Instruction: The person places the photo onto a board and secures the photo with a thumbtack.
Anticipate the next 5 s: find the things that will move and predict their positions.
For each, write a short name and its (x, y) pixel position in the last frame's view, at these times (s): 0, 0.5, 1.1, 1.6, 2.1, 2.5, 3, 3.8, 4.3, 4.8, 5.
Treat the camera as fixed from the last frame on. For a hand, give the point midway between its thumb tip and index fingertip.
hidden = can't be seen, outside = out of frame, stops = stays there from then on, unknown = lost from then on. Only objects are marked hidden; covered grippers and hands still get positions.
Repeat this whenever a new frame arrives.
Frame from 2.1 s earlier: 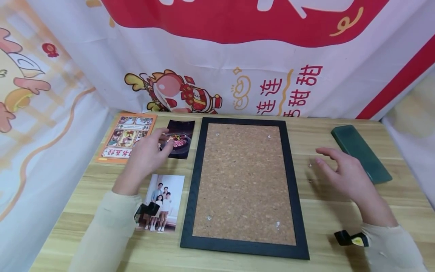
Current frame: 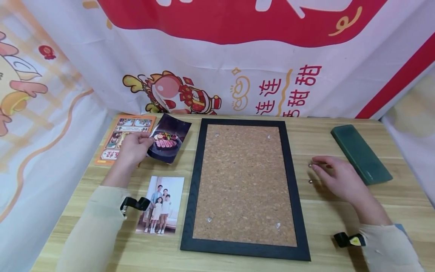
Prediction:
dark steak dish photo: (168, 139) (168, 140) (178, 143) (186, 141) (195, 141) (202, 139) (216, 142) (231, 148) (236, 149) (238, 148) (238, 147)
metal thumbtack: (310, 165) (310, 165) (310, 165) (310, 165) (310, 165) (310, 165) (309, 165) (307, 163) (294, 155) (278, 146) (271, 145)
left hand: (150, 136) (152, 138) (160, 136) (168, 137) (177, 140) (185, 142) (200, 146) (216, 145) (219, 149) stops
right hand: (307, 163) (307, 162) (308, 162) (306, 162) (305, 165) (306, 165) (306, 165) (303, 164) (291, 157) (275, 147) (268, 146)

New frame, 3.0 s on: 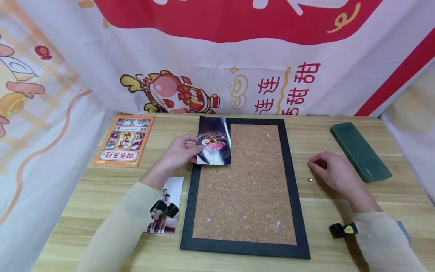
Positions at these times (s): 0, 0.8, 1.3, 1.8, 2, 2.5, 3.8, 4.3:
dark steak dish photo: (214, 141) (230, 147) (235, 149) (237, 147) (237, 146) (239, 145) stops
metal thumbtack: (309, 163) (306, 162) (293, 154) (277, 144) (270, 144) (258, 141) (241, 125) (240, 125)
left hand: (198, 145) (215, 145) (218, 149) (219, 147) (220, 146) (222, 144) stops
right hand: (305, 164) (302, 162) (290, 155) (274, 145) (267, 145) (256, 141) (239, 127) (237, 125)

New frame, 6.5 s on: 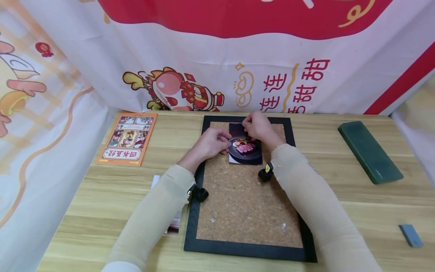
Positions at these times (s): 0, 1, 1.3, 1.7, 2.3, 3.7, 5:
left hand: (228, 141) (228, 141) (228, 141) (228, 141) (228, 141) (225, 142) (191, 154)
right hand: (241, 125) (240, 124) (240, 124) (240, 124) (242, 125) (254, 127) (300, 160)

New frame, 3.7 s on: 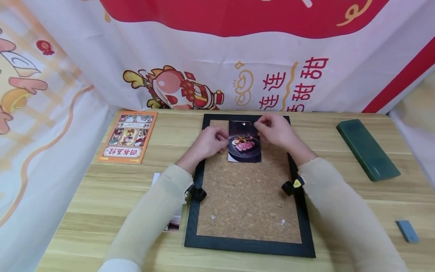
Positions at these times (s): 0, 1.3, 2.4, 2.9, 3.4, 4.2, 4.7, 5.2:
family portrait photo: (175, 221) (175, 221) (175, 221) (166, 205) (165, 204) (165, 203) (161, 203) (161, 200)
left hand: (225, 140) (191, 152) (153, 175) (154, 184) (154, 185) (147, 181) (142, 178) (135, 172)
right hand: (253, 125) (299, 157) (314, 176) (311, 177) (311, 176) (309, 175) (311, 175) (313, 173)

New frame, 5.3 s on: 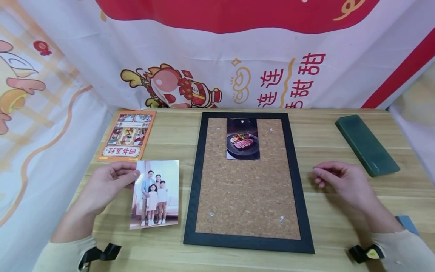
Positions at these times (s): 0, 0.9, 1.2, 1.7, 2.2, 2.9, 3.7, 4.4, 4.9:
family portrait photo: (155, 193) (191, 189) (200, 188) (219, 188) (233, 189) (243, 192) stops
metal thumbtack: (313, 168) (311, 167) (310, 166) (299, 165) (288, 164) (269, 166) (251, 167) (242, 166) (240, 165)
left hand: (137, 169) (170, 164) (179, 164) (198, 164) (212, 165) (222, 169) stops
right hand: (312, 169) (310, 168) (308, 167) (297, 165) (286, 165) (266, 167) (248, 168) (239, 166) (238, 166)

